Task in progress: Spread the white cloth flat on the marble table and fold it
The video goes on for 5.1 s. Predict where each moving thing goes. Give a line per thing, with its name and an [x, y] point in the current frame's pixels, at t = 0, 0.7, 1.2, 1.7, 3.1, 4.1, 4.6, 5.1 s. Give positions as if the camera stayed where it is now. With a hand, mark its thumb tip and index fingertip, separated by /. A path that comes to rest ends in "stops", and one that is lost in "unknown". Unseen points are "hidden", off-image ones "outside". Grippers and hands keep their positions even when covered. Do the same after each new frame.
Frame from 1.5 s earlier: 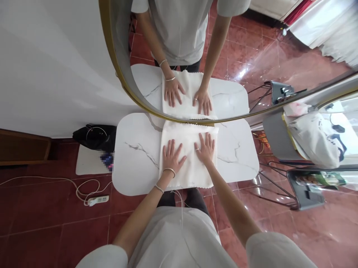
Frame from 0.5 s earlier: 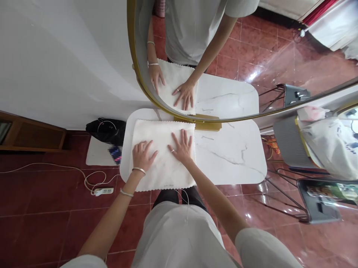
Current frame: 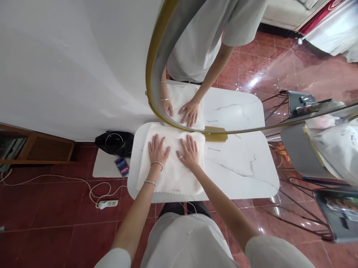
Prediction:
white cloth: [173, 159] [159, 148] [170, 157] [182, 173] [178, 177] [258, 165] outside outside
right hand: [178, 152]/[181, 139] [165, 142]/[167, 131] [179, 156]/[177, 146] [191, 169]/[192, 157] [181, 190]/[179, 177] [228, 169]/[256, 162] unknown

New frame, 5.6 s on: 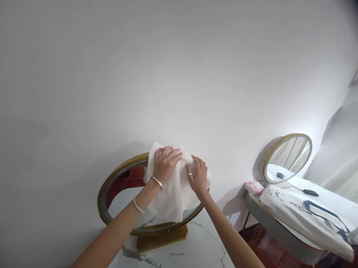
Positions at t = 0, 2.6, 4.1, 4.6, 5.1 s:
white cloth: [175, 181] [161, 220] [201, 263] outside outside
left hand: [180, 157]/[183, 156] [147, 242]/[151, 236] unknown

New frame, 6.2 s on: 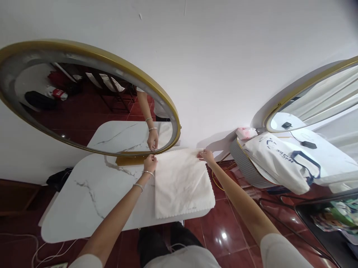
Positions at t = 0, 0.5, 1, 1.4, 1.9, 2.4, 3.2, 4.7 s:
white cloth: [182, 182] [181, 183] [179, 175] [180, 187] [182, 167] [181, 190] [167, 193] [118, 196]
left hand: [156, 158]/[158, 157] [172, 157]/[166, 151] [174, 160]/[170, 152] [173, 175]/[177, 166] [178, 167]/[176, 157] [172, 196]/[171, 184] [155, 182]/[152, 172] [118, 180]/[117, 168]
right hand: [198, 153]/[198, 152] [182, 161]/[183, 153] [179, 156]/[182, 148] [186, 182]/[186, 170] [187, 161]/[188, 154] [187, 198]/[190, 183] [173, 176]/[176, 165] [119, 212]/[124, 194]

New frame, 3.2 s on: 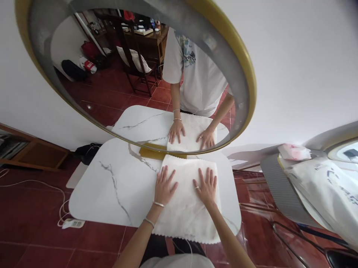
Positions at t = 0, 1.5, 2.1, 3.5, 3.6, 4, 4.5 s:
white cloth: [188, 197] [139, 186] [123, 170] [124, 163] [126, 159] [121, 167] [125, 190]
left hand: [176, 182]/[175, 170] [139, 169]/[140, 156] [126, 153]/[124, 143] [115, 166]/[116, 154] [120, 158]/[120, 148] [112, 168]/[111, 158] [114, 195]/[114, 183]
right hand: [195, 180]/[201, 169] [138, 203]/[145, 187] [129, 162]/[135, 150] [121, 173]/[126, 160] [124, 165]/[129, 154] [117, 177]/[122, 163] [123, 205]/[123, 189]

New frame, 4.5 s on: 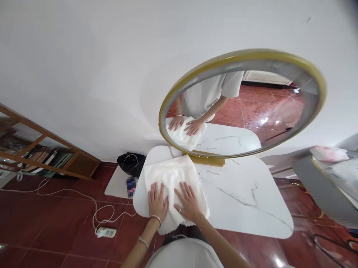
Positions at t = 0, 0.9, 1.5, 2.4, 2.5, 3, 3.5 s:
white cloth: [175, 191] [224, 197] [277, 121] [259, 109] [257, 110] [222, 107] [240, 103]
left hand: [165, 196]/[163, 184] [214, 195]/[228, 186] [290, 35]/[300, 4] [291, 80]/[307, 71] [286, 73]/[305, 68] [188, 76]/[194, 67] [278, 70]/[299, 56]

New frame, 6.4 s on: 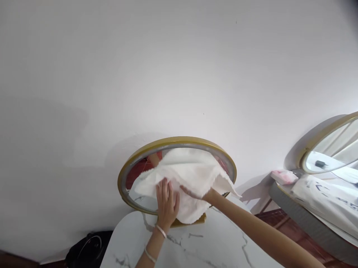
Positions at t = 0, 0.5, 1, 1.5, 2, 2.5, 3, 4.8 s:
white cloth: [183, 186] [192, 207] [210, 172] [218, 210] [222, 232] [227, 242] [227, 246] outside
left hand: [176, 195]/[171, 184] [182, 217]/[176, 207] [215, 174]/[211, 159] [213, 221]/[207, 209] [196, 244]/[185, 241] outside/[194, 261] outside [226, 265]/outside

